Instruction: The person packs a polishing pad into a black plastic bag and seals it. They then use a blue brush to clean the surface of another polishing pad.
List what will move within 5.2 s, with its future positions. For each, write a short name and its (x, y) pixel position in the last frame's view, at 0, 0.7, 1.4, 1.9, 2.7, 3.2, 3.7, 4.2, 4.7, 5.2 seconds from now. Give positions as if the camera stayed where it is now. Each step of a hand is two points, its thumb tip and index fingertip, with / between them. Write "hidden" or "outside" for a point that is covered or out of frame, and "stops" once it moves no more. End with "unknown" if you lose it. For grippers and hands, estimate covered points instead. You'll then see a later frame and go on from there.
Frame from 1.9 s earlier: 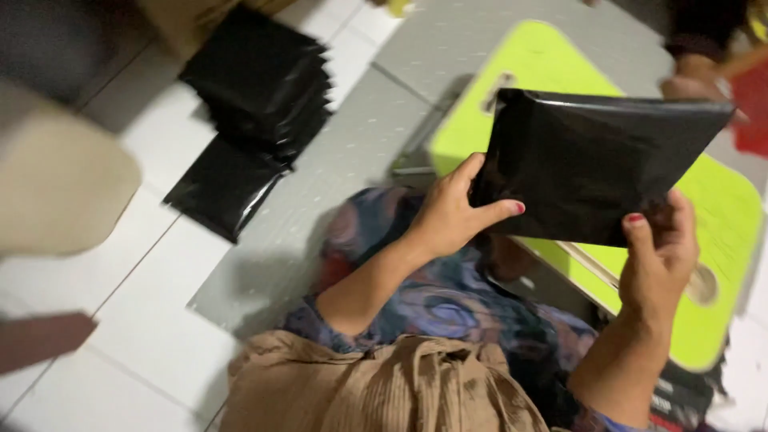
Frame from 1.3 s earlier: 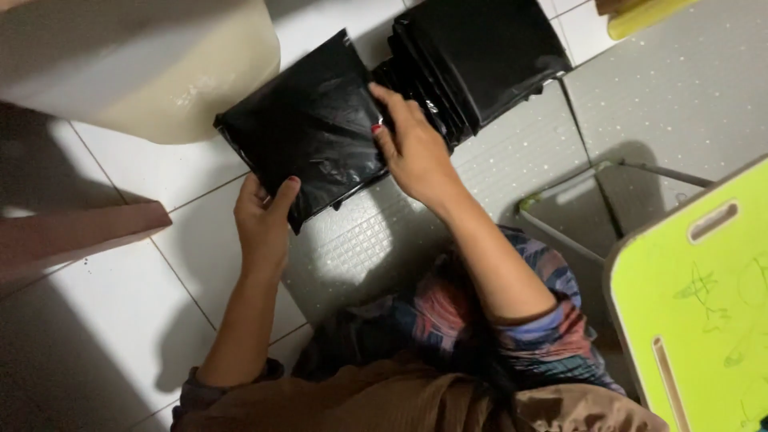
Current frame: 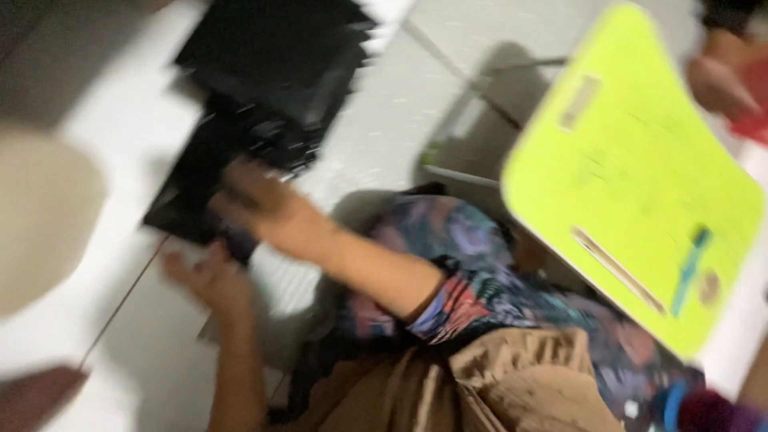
orange and black polishing pad: hidden outside outside outside (599, 201) (606, 205) (609, 202) (632, 217) (667, 264) (667, 253)
blue toothbrush with black bristles: (689, 272) (689, 272) (689, 272) (689, 272) (709, 273) (707, 274) (706, 271) (705, 275) (691, 263) (643, 290)
left hand: (221, 235)/(172, 236) (637, 346)/(641, 339) outside outside (578, 200)/(562, 149) (582, 196)/(568, 153) (589, 194)/(571, 154) (618, 214)/(596, 177) (604, 292)/(629, 211) (611, 292)/(631, 214)
right hand: (240, 209)/(215, 199) (639, 382)/(659, 366) outside outside (662, 279)/(670, 268) (663, 280)/(668, 271) (664, 278)/(669, 271) (673, 285)/(688, 274) (677, 292)/(673, 287) (655, 302)/(652, 290)

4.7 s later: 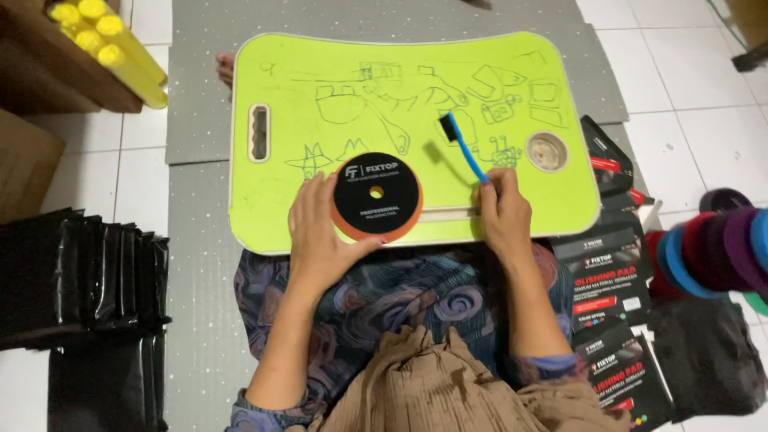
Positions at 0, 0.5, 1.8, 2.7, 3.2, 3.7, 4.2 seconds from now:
orange and black polishing pad: (377, 194) (371, 186) (372, 116) (387, 119) (378, 157) (378, 161) (381, 162)
blue toothbrush with black bristles: (468, 155) (425, 218) (458, 179) (393, 84) (407, 178) (433, 156) (475, 152)
left hand: (387, 244)/(333, 173) (394, 240)/(338, 174) (394, 230)/(334, 172) (399, 143)/(358, 96) (346, 137)/(356, 126) (389, 210)/(350, 149) (394, 210)/(364, 165)
right hand: (484, 186)/(485, 182) (450, 215)/(441, 207) (476, 186)/(473, 174) (414, 91)/(417, 101) (430, 187)/(426, 198) (459, 165)/(453, 154) (493, 167)/(491, 155)

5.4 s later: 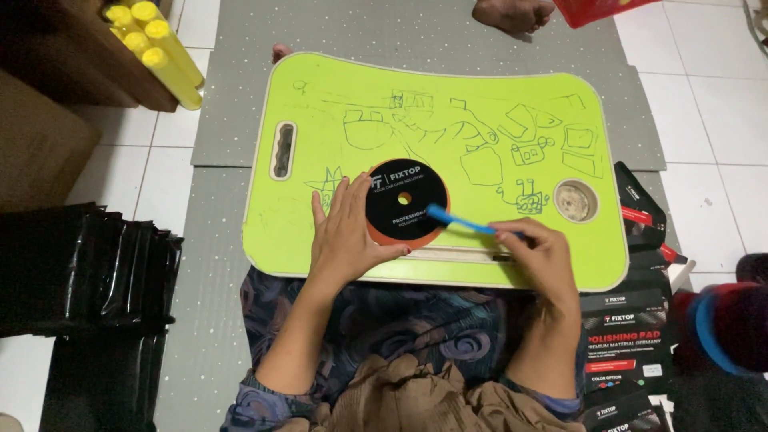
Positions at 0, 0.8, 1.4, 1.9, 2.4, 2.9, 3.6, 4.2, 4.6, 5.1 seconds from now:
blue toothbrush with black bristles: (472, 226) (439, 237) (481, 181) (430, 231) (449, 181) (458, 172) (451, 156) (429, 162) (478, 180) (471, 224)
left hand: (410, 252)/(370, 179) (408, 256)/(366, 176) (411, 254)/(362, 170) (411, 254)/(360, 167) (410, 253)/(359, 167) (411, 256)/(359, 168) (409, 253)/(352, 165) (410, 252)/(358, 167) (412, 251)/(385, 186) (415, 249)/(386, 192)
right hand: (492, 236)/(490, 224) (465, 243)/(460, 231) (502, 201)/(500, 191) (455, 235)/(451, 224) (475, 198)/(472, 187) (483, 190)/(480, 180) (475, 171)/(472, 163) (454, 174)/(447, 169) (502, 204)/(499, 194) (493, 238)/(492, 229)

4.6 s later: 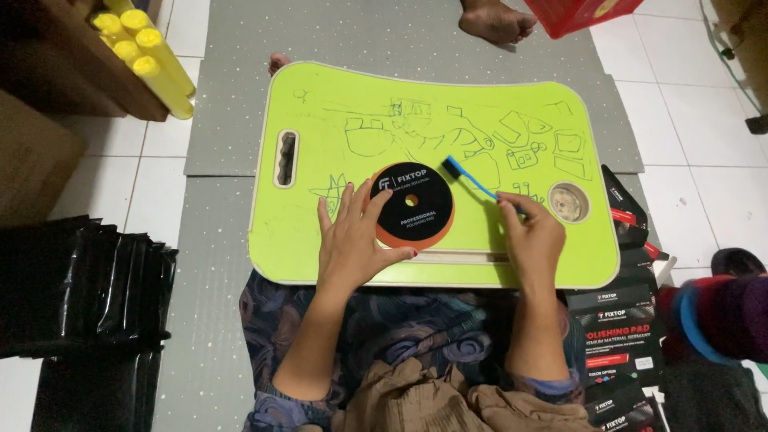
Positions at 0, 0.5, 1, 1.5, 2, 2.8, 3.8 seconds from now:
orange and black polishing pad: (410, 202) (411, 209) (416, 209) (413, 205) (423, 200) (421, 209) (432, 230)
blue toothbrush with black bristles: (479, 185) (473, 227) (482, 211) (477, 210) (478, 213) (491, 212) (492, 218)
left hand: (418, 255)/(390, 192) (422, 252)/(391, 197) (425, 246)/(398, 196) (422, 251)/(393, 195) (432, 249)/(399, 191) (428, 279)/(411, 208) (372, 303)/(418, 243)
right hand: (502, 208)/(499, 198) (494, 241)/(493, 232) (503, 231)/(500, 231) (497, 230)/(497, 226) (499, 234)/(495, 230) (511, 232)/(507, 231) (512, 239)/(507, 240)

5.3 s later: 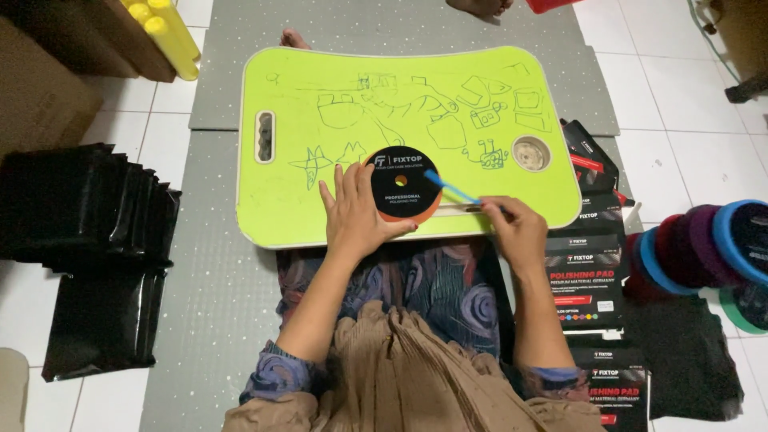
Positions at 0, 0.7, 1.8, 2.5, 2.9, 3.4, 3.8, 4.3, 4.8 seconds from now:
blue toothbrush with black bristles: (460, 192) (457, 187) (455, 162) (441, 161) (437, 169) (449, 156) (452, 150) (425, 187) (416, 190)
right hand: (483, 205)/(482, 200) (481, 198)/(481, 194) (474, 176)/(475, 173) (460, 171)/(462, 167) (457, 176)/(460, 171) (468, 167)/(470, 165) (473, 165)/(474, 162) (450, 186)/(451, 181) (445, 190)/(443, 181)

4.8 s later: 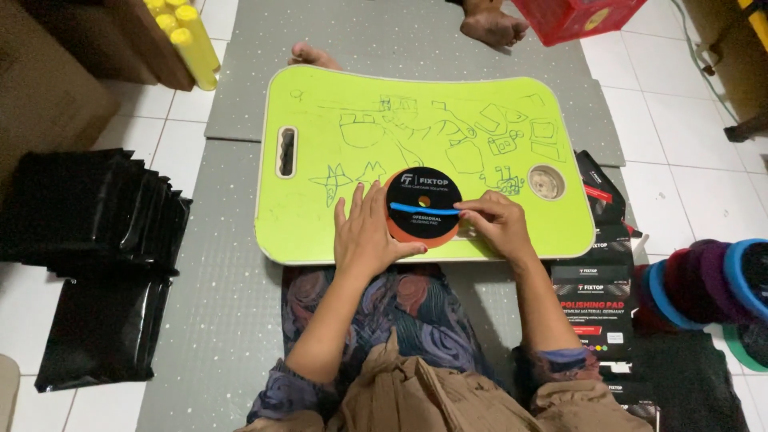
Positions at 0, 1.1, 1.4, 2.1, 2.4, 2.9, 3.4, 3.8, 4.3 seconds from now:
blue toothbrush with black bristles: (432, 211) (440, 181) (427, 188) (456, 176) (438, 204) (489, 204) (449, 242) (455, 246) (503, 231)
right hand: (461, 213)/(459, 203) (459, 194)/(463, 189) (452, 202)/(453, 195) (472, 197)/(471, 189) (462, 222)/(460, 212) (505, 226)/(504, 218) (475, 261)/(475, 250) (483, 268)/(482, 257) (518, 255)/(520, 243)

